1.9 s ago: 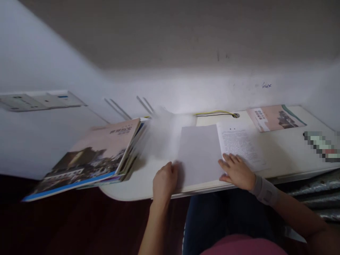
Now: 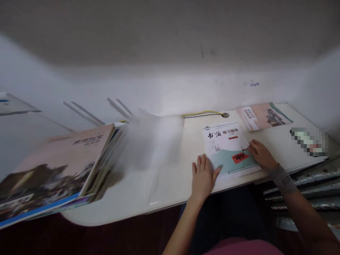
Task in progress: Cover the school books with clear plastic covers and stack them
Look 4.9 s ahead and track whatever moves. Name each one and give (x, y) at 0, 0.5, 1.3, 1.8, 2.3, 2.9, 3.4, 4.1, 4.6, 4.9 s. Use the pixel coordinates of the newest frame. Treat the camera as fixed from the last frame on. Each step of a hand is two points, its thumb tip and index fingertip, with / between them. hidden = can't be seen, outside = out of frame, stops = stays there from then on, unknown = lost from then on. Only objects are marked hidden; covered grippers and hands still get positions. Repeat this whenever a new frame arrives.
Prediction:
white and green calligraphy book: (231, 150) (232, 150) (229, 150) (228, 149) (227, 149) (225, 148) (219, 150) (221, 150) (219, 153) (218, 154)
clear plastic book cover: (199, 157) (199, 157) (199, 157) (199, 157) (199, 157) (193, 156) (189, 158) (189, 159) stops
left hand: (218, 167)/(208, 157) (218, 171)/(211, 158) (227, 156)/(231, 158) (225, 157)/(224, 163) (234, 153)/(235, 161) (175, 173)/(167, 160) (181, 173)/(171, 160) (186, 187)/(176, 166) (176, 182)/(170, 166) (176, 182)/(168, 167)

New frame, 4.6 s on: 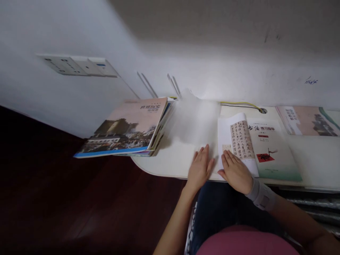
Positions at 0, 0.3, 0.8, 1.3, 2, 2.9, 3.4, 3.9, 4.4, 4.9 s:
white and green calligraphy book: (255, 146) (254, 146) (255, 146) (255, 145) (254, 145) (250, 148) (247, 148) stops
left hand: (212, 160)/(208, 145) (213, 160)/(208, 145) (219, 171)/(212, 151) (220, 177)/(212, 153) (216, 173)/(211, 152) (251, 172)/(240, 152) (247, 171)/(234, 152) (242, 171)/(235, 154) (234, 170)/(232, 156) (219, 157)/(213, 143)
right hand: (220, 170)/(221, 155) (226, 166)/(217, 159) (223, 161)/(218, 150) (224, 189)/(215, 166) (228, 176)/(221, 157) (238, 137)/(238, 126) (237, 138)/(237, 125) (234, 141)/(230, 135) (223, 130)/(218, 126) (224, 143)/(220, 131)

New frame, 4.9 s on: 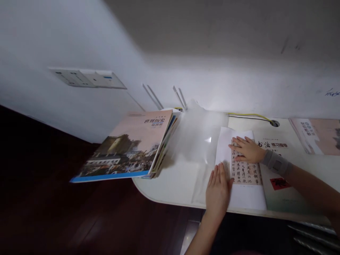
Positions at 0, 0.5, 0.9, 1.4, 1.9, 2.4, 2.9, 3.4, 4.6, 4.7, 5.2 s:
white and green calligraphy book: (259, 170) (259, 170) (257, 170) (260, 167) (259, 166) (257, 166) (256, 167) (256, 166) (252, 165) (252, 164) (256, 168)
clear plastic book cover: (240, 169) (242, 168) (242, 168) (242, 168) (247, 165) (248, 166) (248, 167) (251, 167) (249, 168) (249, 167) (255, 172)
left hand: (229, 179)/(222, 163) (240, 189)/(237, 174) (238, 188)/(237, 174) (249, 189)/(250, 172) (203, 172)/(196, 160) (194, 176)/(196, 168) (193, 176)/(192, 169) (195, 177)/(195, 168) (192, 177)/(190, 169) (192, 177)/(191, 169) (195, 174)/(193, 164)
right hand: (234, 160)/(229, 146) (225, 140)/(221, 131) (221, 138)/(216, 130) (261, 156)/(260, 141) (249, 174)/(248, 152) (241, 171)/(247, 150) (241, 175)/(244, 153) (236, 168)/(242, 150) (237, 156)/(244, 140) (237, 154)/(245, 140) (224, 208)/(233, 176)

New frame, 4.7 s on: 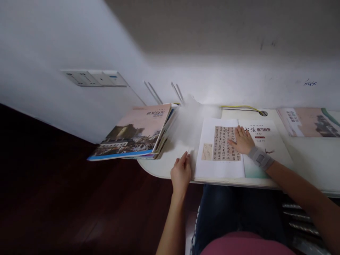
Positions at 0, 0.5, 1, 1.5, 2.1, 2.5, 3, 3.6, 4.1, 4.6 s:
white and green calligraphy book: (242, 149) (243, 149) (268, 144) (257, 157) (248, 150) (253, 148) (253, 155) (257, 151) (251, 149) (252, 149)
clear plastic book cover: (237, 149) (240, 149) (270, 144) (259, 158) (250, 148) (254, 148) (255, 155) (258, 152) (253, 149) (253, 148)
left hand: (188, 160)/(186, 154) (189, 152)/(188, 146) (252, 137)/(243, 128) (258, 158)/(248, 147) (227, 124)/(226, 126) (245, 132)/(240, 125) (245, 137)/(241, 129) (256, 138)/(251, 129) (241, 137)/(235, 128) (227, 126)/(222, 120)
right hand: (228, 140)/(235, 128) (215, 182)/(223, 156) (265, 168)/(265, 155) (287, 150)/(281, 146) (271, 128)/(268, 130) (272, 129)/(268, 129) (246, 140)/(245, 133) (262, 136)/(264, 128) (260, 138)/(258, 131) (260, 138)/(258, 130)

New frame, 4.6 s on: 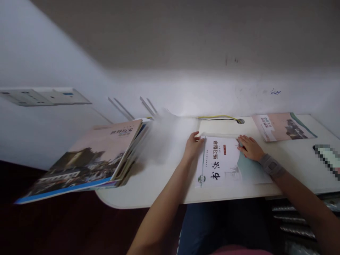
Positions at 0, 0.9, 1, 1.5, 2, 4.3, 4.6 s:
white and green calligraphy book: (232, 159) (234, 159) (235, 159) (234, 162) (234, 163) hidden (303, 124)
clear plastic book cover: (232, 159) (234, 159) (235, 159) (234, 162) (234, 163) hidden (303, 124)
left hand: (204, 139)/(200, 132) (206, 138)/(204, 138) (205, 137)/(203, 138) (204, 141)/(204, 138) (208, 138)/(205, 140) unknown
right hand: (239, 147)/(237, 139) (255, 134)/(255, 137) (255, 132)/(256, 135) (252, 136)/(253, 136) (251, 142)/(251, 142) (252, 153)/(249, 148) (253, 153)/(250, 148)

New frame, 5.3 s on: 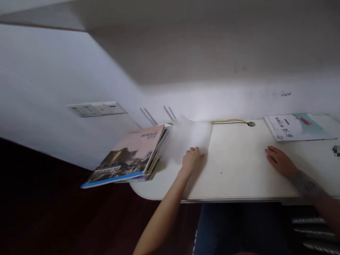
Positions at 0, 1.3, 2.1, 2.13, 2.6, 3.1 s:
clear plastic book cover: (190, 142) (193, 138) (235, 156) (235, 158) (233, 161) (231, 159)
left hand: (203, 155)/(199, 152) (208, 146)/(210, 146) (189, 178)/(188, 173) (189, 178)/(189, 173) (186, 175)/(184, 165) (154, 160)/(152, 160)
right hand: (269, 157)/(264, 151) (242, 164)/(245, 148) (279, 175)/(265, 165) (278, 175)/(265, 166) (269, 183)/(265, 169) (243, 187)/(240, 172)

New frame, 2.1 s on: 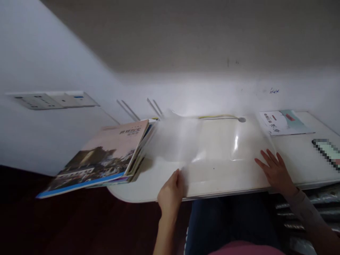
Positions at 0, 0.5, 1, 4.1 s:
pink history book with blue edge: (102, 155) (102, 155) (100, 157) (221, 156)
left hand: (179, 176)/(178, 171) (176, 173)/(173, 163) (137, 159)/(135, 159) (224, 168)/(223, 157)
right hand: (266, 168)/(255, 159) (259, 176)/(254, 163) (235, 181)/(232, 166) unknown

